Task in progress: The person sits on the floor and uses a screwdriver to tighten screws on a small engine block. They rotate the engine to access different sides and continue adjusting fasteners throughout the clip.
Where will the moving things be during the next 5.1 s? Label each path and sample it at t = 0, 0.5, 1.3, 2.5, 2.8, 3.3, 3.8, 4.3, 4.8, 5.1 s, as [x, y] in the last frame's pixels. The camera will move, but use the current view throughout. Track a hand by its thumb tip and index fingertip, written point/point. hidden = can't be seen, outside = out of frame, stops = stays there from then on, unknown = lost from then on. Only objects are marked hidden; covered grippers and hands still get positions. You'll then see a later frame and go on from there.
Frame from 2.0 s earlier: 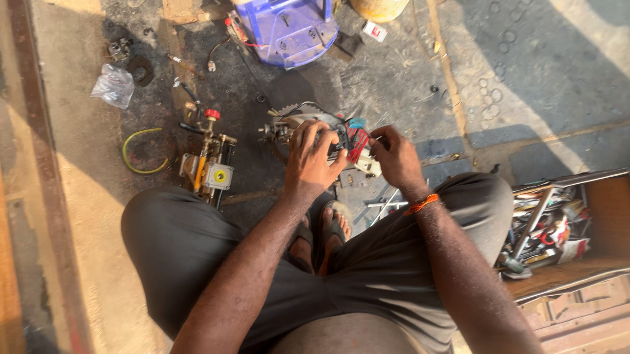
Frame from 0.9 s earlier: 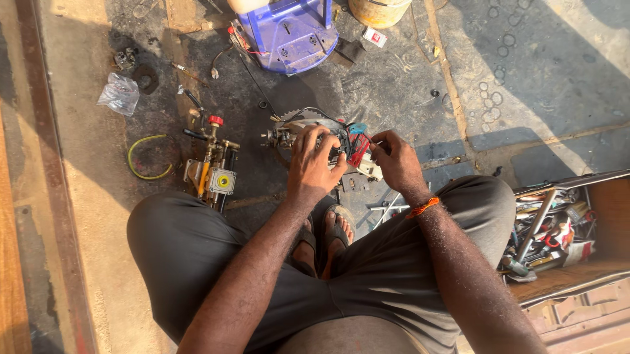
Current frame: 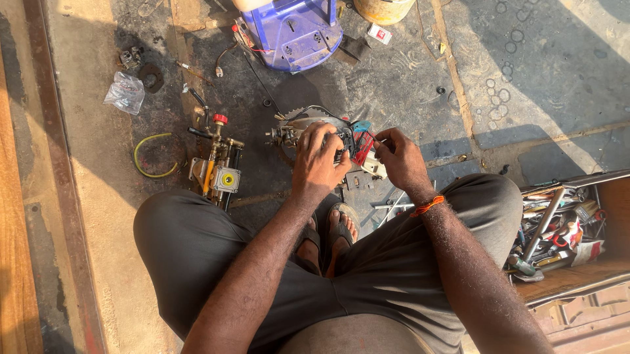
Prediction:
left hand: [343, 152]/[337, 148] [342, 153]/[340, 147] [341, 154]/[339, 147] [345, 151]/[339, 148] [343, 153]/[340, 147] [343, 154]/[340, 148] [350, 150]/[338, 138] [339, 141]/[339, 131] [343, 142]/[340, 127] [342, 141]/[342, 133]

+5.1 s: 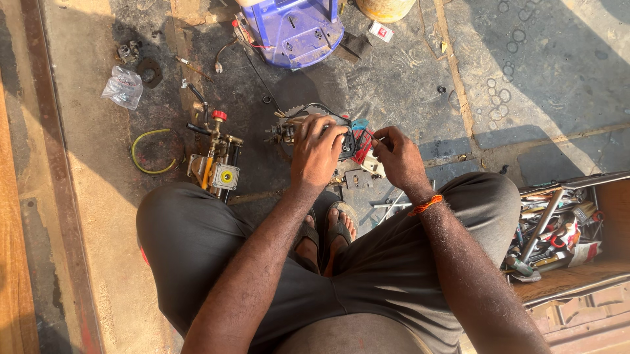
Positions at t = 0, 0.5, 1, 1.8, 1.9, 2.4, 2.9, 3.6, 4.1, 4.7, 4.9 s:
left hand: [342, 138]/[342, 130] [345, 137]/[337, 128] [341, 138]/[341, 129] [341, 137]/[336, 130] [342, 136]/[334, 129] [344, 138]/[336, 128] [355, 151]/[338, 116] [350, 156]/[344, 111] [352, 157]/[347, 110] [338, 152]/[351, 110] [340, 155]/[349, 111]

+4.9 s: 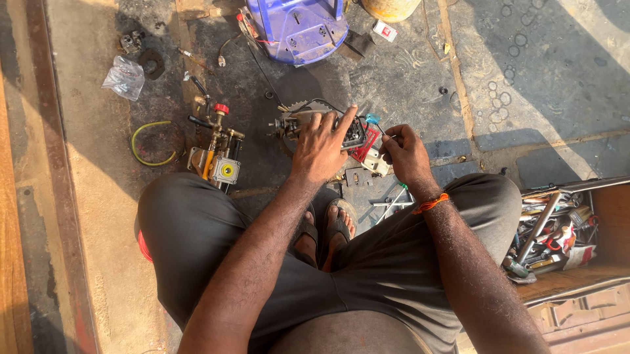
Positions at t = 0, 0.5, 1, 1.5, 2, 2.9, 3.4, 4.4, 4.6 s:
teal T-handle hex screwdriver: [381, 129] [384, 131] [407, 117] [414, 126] [400, 129] [367, 137] [357, 133] [352, 135] hidden
small carburetor with red knob: [349, 133] [283, 101] [260, 171] [280, 206] [279, 216] [270, 217] stops
left hand: [341, 153]/[352, 108] [296, 113]/[248, 77] [274, 173]/[247, 173] [273, 212]/[266, 185] [275, 229]/[259, 197] [340, 184]/[298, 148] [344, 177]/[297, 148] stops
right hand: [386, 136]/[386, 137] [388, 137]/[386, 137] [412, 119]/[406, 122] [413, 132]/[412, 130] [398, 133]/[393, 127] [374, 137]/[379, 130] [356, 134]/[366, 127] [351, 138]/[359, 135] [346, 144]/[351, 137]

